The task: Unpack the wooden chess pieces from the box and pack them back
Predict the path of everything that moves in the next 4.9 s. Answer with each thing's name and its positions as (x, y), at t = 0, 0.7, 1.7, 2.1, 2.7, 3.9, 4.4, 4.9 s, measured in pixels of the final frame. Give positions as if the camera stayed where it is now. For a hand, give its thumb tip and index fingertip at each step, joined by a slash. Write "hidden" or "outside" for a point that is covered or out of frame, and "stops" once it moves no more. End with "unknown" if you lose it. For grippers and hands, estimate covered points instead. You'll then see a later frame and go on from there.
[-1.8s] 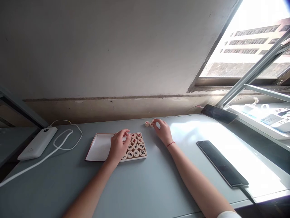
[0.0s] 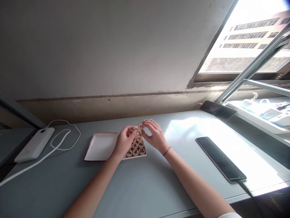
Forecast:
round wooden chess piece: (141, 126) (156, 123) stops
round wooden chess piece: (137, 130) (137, 132) (157, 122) stops
round wooden chess piece: hidden hidden hidden hidden (140, 131) (160, 123) stops
round wooden chess piece: hidden hidden hidden hidden (137, 131) (140, 127) (160, 121) (160, 120)
left hand: (137, 129)/(136, 129) (137, 134)/(139, 129) (133, 136)/(135, 135) (135, 135)/(135, 135) (137, 129)/(138, 135) (140, 126)/(139, 127) (126, 131)/(128, 131) (131, 133)/(131, 139)
right hand: (144, 129)/(141, 126) (137, 132)/(137, 131) (157, 124)/(155, 122) (156, 123)/(155, 120) (139, 132)/(137, 130) (142, 132)/(139, 128) (161, 124)/(159, 122) (150, 125)/(147, 123)

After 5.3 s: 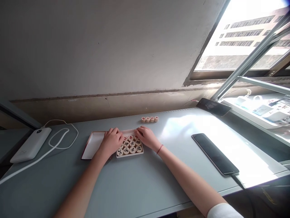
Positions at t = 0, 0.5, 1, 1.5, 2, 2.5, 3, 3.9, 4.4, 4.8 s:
round wooden chess piece: hidden hidden (137, 125) hidden hidden hidden hidden (145, 125) stops
round wooden chess piece: hidden hidden (123, 129) (131, 133) (146, 123) stops
round wooden chess piece: hidden hidden hidden hidden hidden hidden hidden (132, 131) (150, 124) (149, 125)
left hand: (121, 135)/(122, 140) (122, 135)/(122, 137) (126, 129)/(124, 130) (130, 135)/(131, 130) (124, 134)/(125, 134) (121, 134)/(126, 134) (127, 137)/(127, 140) (125, 133)/(128, 133) (125, 138)/(124, 141) (128, 134)/(130, 132)
right hand: (136, 130)/(138, 137) (136, 129)/(135, 132) (136, 129)/(137, 127) (131, 134)/(133, 131) (145, 128)/(144, 126) (146, 127)/(144, 125) (146, 126)/(145, 123) (135, 132)/(133, 131) (152, 123)/(152, 124) (132, 132)/(132, 133)

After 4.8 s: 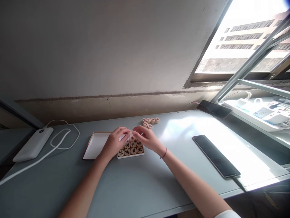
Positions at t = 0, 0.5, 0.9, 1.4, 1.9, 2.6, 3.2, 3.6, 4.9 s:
round wooden chess piece: hidden hidden hidden (137, 134) (148, 123) stops
round wooden chess piece: hidden hidden hidden hidden hidden hidden hidden (138, 134) (154, 126)
left hand: (129, 135)/(130, 133) (128, 136)/(131, 135) (131, 136)/(135, 134) (133, 138)/(139, 134) (139, 158)/(140, 138) (140, 155)/(140, 137) (141, 154)/(139, 137) (134, 140)/(136, 133) (134, 137)/(134, 131)
right hand: (134, 133)/(133, 134) (145, 128)/(143, 128) (137, 133)/(134, 135) (137, 135)/(135, 136) (147, 123)/(147, 125) (150, 128)/(150, 125) (149, 126)/(149, 124) (138, 133)/(138, 138) (134, 134)/(134, 131)

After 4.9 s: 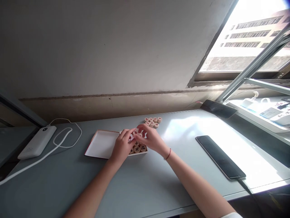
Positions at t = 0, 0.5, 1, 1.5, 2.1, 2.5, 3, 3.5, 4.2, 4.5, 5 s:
round wooden chess piece: (135, 133) (157, 123) stops
round wooden chess piece: hidden hidden hidden hidden (143, 133) (142, 131) (166, 123) hidden hidden hidden (160, 125)
round wooden chess piece: hidden hidden hidden hidden (140, 137) (136, 133) (134, 131) (136, 134) (163, 123) stops
left hand: (136, 136)/(137, 130) (121, 134)/(121, 130) (119, 133)/(122, 129) (140, 136)/(139, 137) (141, 137)/(143, 136) (137, 134)/(140, 132) (135, 135)/(135, 128) (137, 136)/(137, 131) (119, 134)/(120, 134) (120, 135)/(122, 133) (123, 135)/(124, 139)
right hand: (137, 134)/(136, 130) (158, 125)/(157, 123) (158, 126)/(156, 123) (142, 133)/(139, 136) (144, 134)/(141, 139) (144, 133)/(143, 133) (166, 123)/(167, 123) (142, 132)/(143, 132) (162, 125)/(161, 125) (162, 126)/(161, 123) (143, 131)/(141, 133)

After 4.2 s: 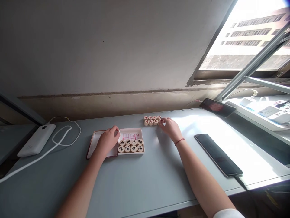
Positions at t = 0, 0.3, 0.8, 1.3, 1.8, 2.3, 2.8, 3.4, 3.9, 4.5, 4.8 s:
round wooden chess piece: hidden hidden hidden hidden (132, 136) (148, 128) hidden hidden hidden (147, 128) (147, 128)
round wooden chess piece: hidden hidden hidden hidden (126, 137) (124, 133) (141, 129) (148, 127) stops
left hand: (118, 132)/(119, 132) (119, 133)/(121, 132) (122, 134)/(123, 137) (124, 139)/(124, 144) (127, 137)/(128, 136) (127, 137)/(126, 130) (130, 140)/(129, 131) (119, 140)/(123, 141) (120, 140)/(123, 141) (131, 139)/(130, 145) (133, 138)/(134, 139)
right hand: (161, 123)/(160, 123) (161, 124)/(160, 121) (143, 129)/(140, 131) (143, 133)/(139, 136) (132, 139)/(127, 137) (150, 128)/(149, 128) (141, 131)/(140, 131) (150, 130)/(149, 128) (149, 130)/(148, 128) (143, 133)/(143, 140) (137, 138)/(135, 137)

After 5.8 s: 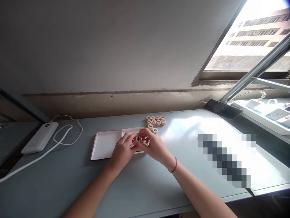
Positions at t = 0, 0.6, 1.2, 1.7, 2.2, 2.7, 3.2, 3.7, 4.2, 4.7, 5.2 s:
round wooden chess piece: (138, 139) (156, 128) stops
round wooden chess piece: hidden hidden hidden (143, 138) (143, 131) (160, 127) hidden hidden hidden hidden (160, 128)
round wooden chess piece: hidden hidden hidden hidden (136, 135) (134, 134) (149, 130) (162, 126) stops
left hand: (138, 141)/(140, 135) (135, 140)/(138, 136) (135, 139)/(136, 138) (138, 140)/(136, 142) (136, 136)/(135, 135) (132, 137)/(134, 131) (135, 138)/(135, 132) (129, 138)/(133, 137) (129, 138)/(133, 137) (130, 138)/(134, 137) (142, 138)/(141, 142)
right hand: (137, 141)/(138, 138) (157, 132)/(155, 129) (152, 130)/(149, 127) (143, 135)/(143, 140) (146, 131)/(142, 127) (162, 125)/(162, 125) (148, 130)/(148, 130) (162, 129)/(160, 127) (160, 130)/(159, 126) (161, 129)/(159, 125) (147, 135)/(144, 136)

